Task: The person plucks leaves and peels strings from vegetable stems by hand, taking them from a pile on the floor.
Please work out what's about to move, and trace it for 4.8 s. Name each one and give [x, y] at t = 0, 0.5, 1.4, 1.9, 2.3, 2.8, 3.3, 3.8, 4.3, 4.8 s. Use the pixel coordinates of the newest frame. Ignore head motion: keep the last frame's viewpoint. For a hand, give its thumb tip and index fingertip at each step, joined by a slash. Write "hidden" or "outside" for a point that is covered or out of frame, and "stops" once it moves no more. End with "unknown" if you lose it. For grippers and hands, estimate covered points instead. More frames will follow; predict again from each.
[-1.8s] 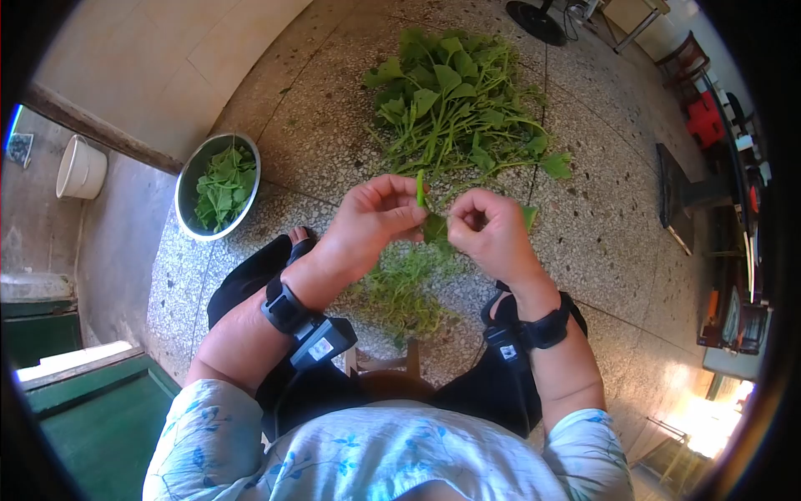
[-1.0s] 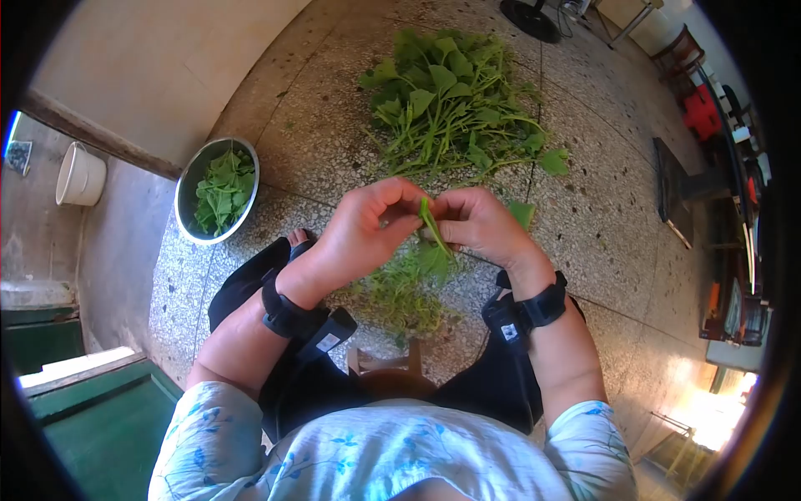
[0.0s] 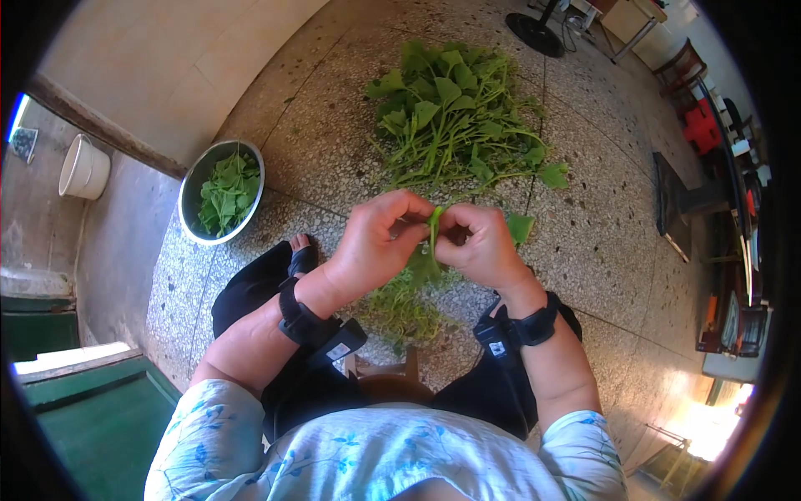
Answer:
small leafy vine sprig: [432, 238] [439, 252] [404, 215] [424, 232] [430, 238] [426, 221] [409, 224] [432, 207] [443, 215] [441, 192]
left hand: [422, 230]/[427, 217] [424, 238]/[437, 221] [391, 195]/[387, 185] [412, 218]/[413, 211] [416, 230]/[417, 225] [403, 208]/[406, 198] [388, 209]/[386, 194] [404, 202]/[409, 189] [408, 199]/[413, 196] [422, 183]/[420, 178]
right hand: [437, 243]/[442, 238] [449, 246]/[455, 244] [510, 217]/[512, 215] [439, 223]/[440, 216] [437, 233]/[445, 228] [457, 236]/[463, 237] [465, 221]/[456, 213] [446, 220]/[441, 214] [465, 231]/[450, 205] [448, 216]/[446, 202]

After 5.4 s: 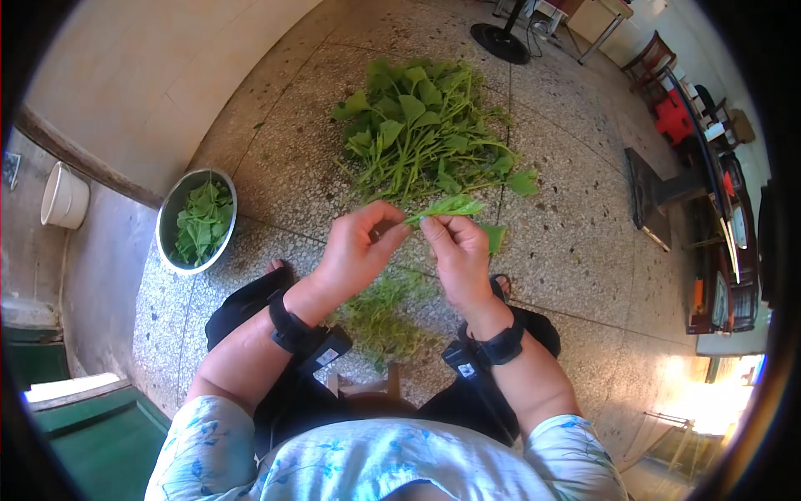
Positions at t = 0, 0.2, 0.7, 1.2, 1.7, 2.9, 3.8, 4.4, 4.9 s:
small leafy vine sprig: [441, 210] [437, 211] [424, 205] [406, 197] [378, 224] [403, 214] [398, 214] [410, 239] [412, 234]
left hand: [404, 231]/[399, 224] [406, 233]/[401, 229] [393, 220]/[390, 223] [370, 219]/[368, 217] [351, 230]/[349, 224] [381, 238]/[382, 218] [379, 231]/[381, 226] [386, 248]/[389, 239] [391, 250]/[390, 244]
right hand: [427, 220]/[420, 219] [424, 225]/[422, 228] [439, 218]/[438, 223] [494, 205]/[494, 204] [459, 232]/[457, 222] [404, 236]/[405, 234] [404, 253]/[413, 246] [415, 250]/[417, 247] [414, 245]/[411, 245]

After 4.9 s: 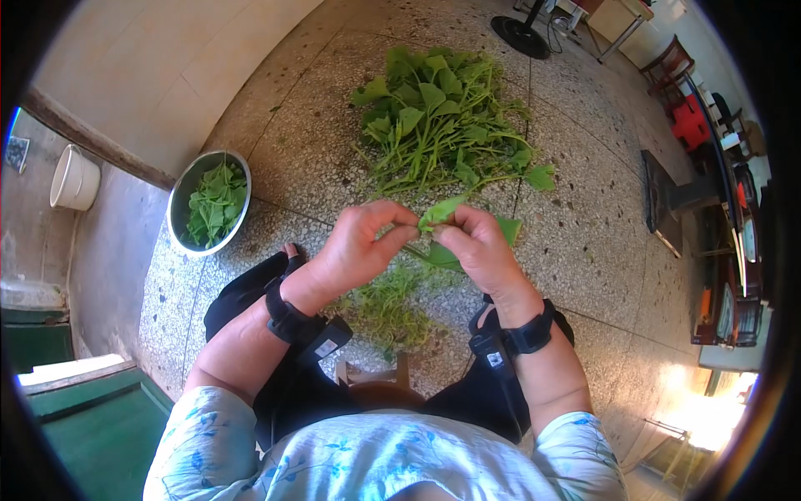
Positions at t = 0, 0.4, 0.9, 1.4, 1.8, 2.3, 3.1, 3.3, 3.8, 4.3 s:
small leafy vine sprig: [436, 220] [415, 210] [374, 181] [400, 196] [400, 195] [424, 188] [431, 189] [406, 170] [203, 193] hidden
left hand: [413, 236]/[412, 229] [389, 201]/[393, 204] [335, 171]/[345, 176] [361, 182]/[370, 187] [369, 187]/[376, 193] [397, 220]/[398, 223] [399, 224]/[395, 222] [392, 215]/[390, 216] [218, 200]/[211, 196] [502, 333]/[515, 298]
right hand: [436, 232]/[433, 232] [474, 222]/[467, 222] [469, 255]/[468, 236] [404, 229]/[395, 203] [396, 230]/[388, 215] [409, 224]/[409, 215] [412, 222]/[412, 223] [413, 224]/[412, 227] [426, 300]/[411, 276] [442, 324]/[434, 301]

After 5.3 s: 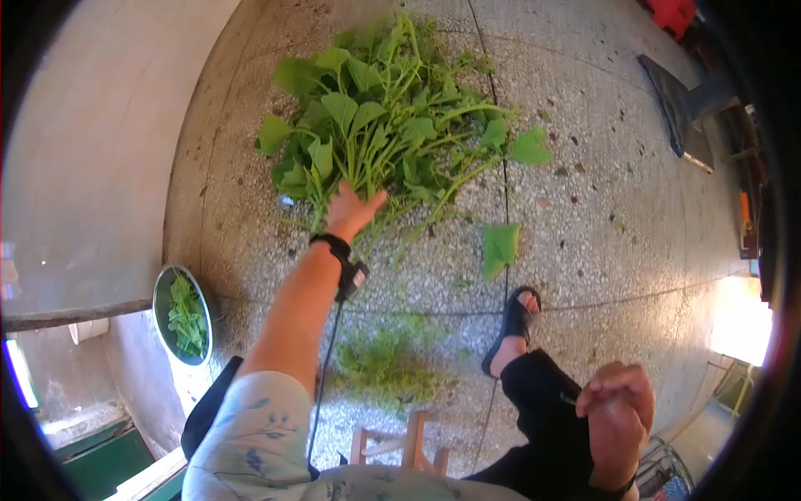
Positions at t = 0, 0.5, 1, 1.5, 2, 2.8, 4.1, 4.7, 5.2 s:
bunch of large-leaved vine stems: [354, 150] [391, 159] [370, 214] [376, 223] stops
thick vine stalk with leafy tip: hidden hidden hidden hidden [444, 257] [546, 368] [321, 474] [294, 446] [367, 433]
thin green tendril: hidden hidden hidden hidden hidden hidden hidden [180, 393] [179, 409]
left hand: [386, 195]/[346, 178] [405, 219]/[390, 205] [347, 290]/[334, 261] [263, 396]/[262, 372] [429, 268]/[424, 254] [517, 384]/[525, 371] [240, 468]/[233, 461] [253, 431]/[248, 428] [148, 395]/[153, 391]
right hand: [620, 400]/[610, 385] [592, 400]/[585, 392] [488, 439]/[488, 417] [438, 426]/[437, 401] [554, 419]/[566, 394] [526, 407]/[541, 371] [297, 467]/[296, 453] [268, 437]/[272, 438] [332, 411]/[335, 407]

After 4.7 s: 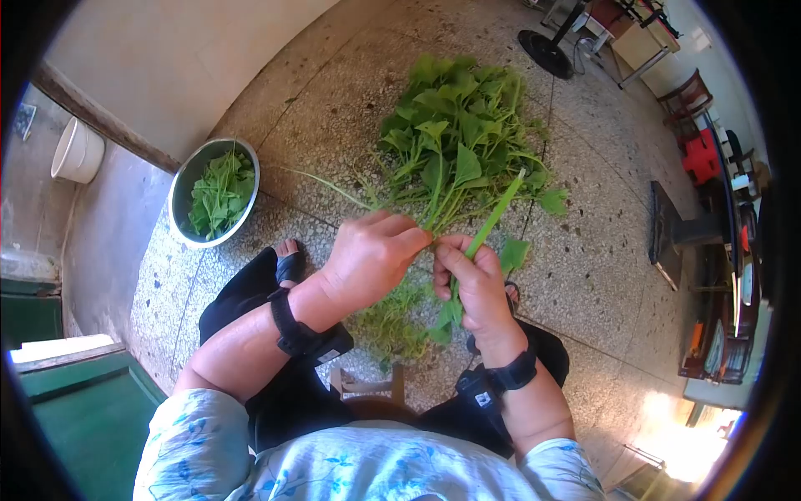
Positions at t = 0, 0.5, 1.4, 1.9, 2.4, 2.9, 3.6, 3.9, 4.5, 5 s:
thick vine stalk with leafy tip: [473, 250] [514, 256] [486, 265] [505, 259] [601, 287] [503, 259] [500, 259] [516, 257] [471, 256] [486, 247]
thin green tendril: [344, 193] [390, 188] [437, 263] [419, 220] [329, 160] [444, 240] [448, 237] [422, 218] [383, 201] [240, 161]
left hand: [414, 247]/[424, 237] [347, 165]/[357, 165] [428, 265]/[431, 257] [417, 234]/[418, 231] [287, 139]/[290, 144] [428, 246]/[437, 237] [441, 244]/[440, 238] [414, 213]/[418, 215] [350, 170]/[349, 173] [218, 158]/[209, 151]
right hand: [443, 246]/[438, 252] [499, 235]/[495, 238] [452, 267]/[448, 267] [476, 262]/[475, 266] [614, 261]/[610, 264] [471, 254]/[470, 254] [473, 252]/[469, 254] [488, 250]/[484, 249] [443, 264]/[437, 275] [459, 248]/[454, 253]

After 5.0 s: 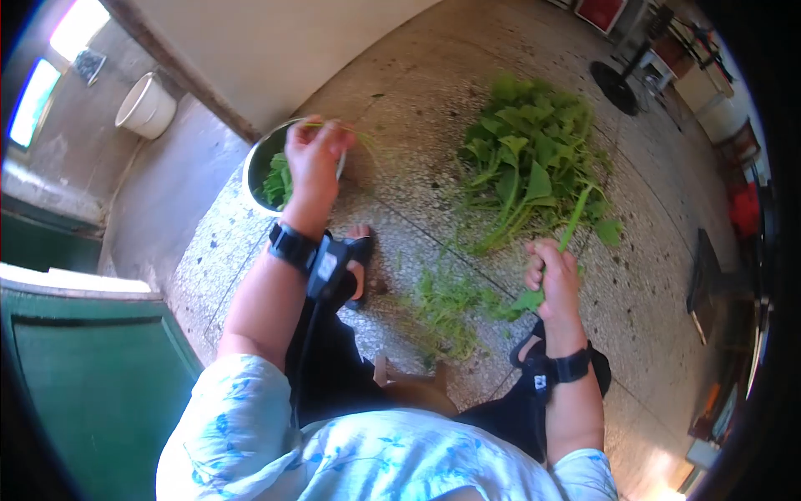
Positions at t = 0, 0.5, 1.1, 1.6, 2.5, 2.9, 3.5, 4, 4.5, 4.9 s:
thick vine stalk with leafy tip: [562, 248] [559, 262] [613, 286] [594, 269] [532, 258] [559, 253] [515, 268] [514, 242] [483, 235] [523, 258]
left hand: [334, 125]/[323, 117] [513, 271]/[525, 230] [478, 265]/[480, 259] [457, 220]/[458, 222] [472, 207]/[474, 205] [483, 205]/[483, 207] [477, 207]/[477, 198] [500, 246]/[501, 239] [497, 255]/[519, 249] [525, 246]/[522, 246]
right hand: [540, 245]/[534, 249] [549, 246]/[541, 249] [633, 249]/[626, 263] [572, 262]/[578, 269] [506, 258]/[500, 259] [533, 247]/[530, 252] [488, 279]/[489, 275] [538, 247]/[530, 241] [535, 256]/[532, 261] [536, 253]/[529, 257]

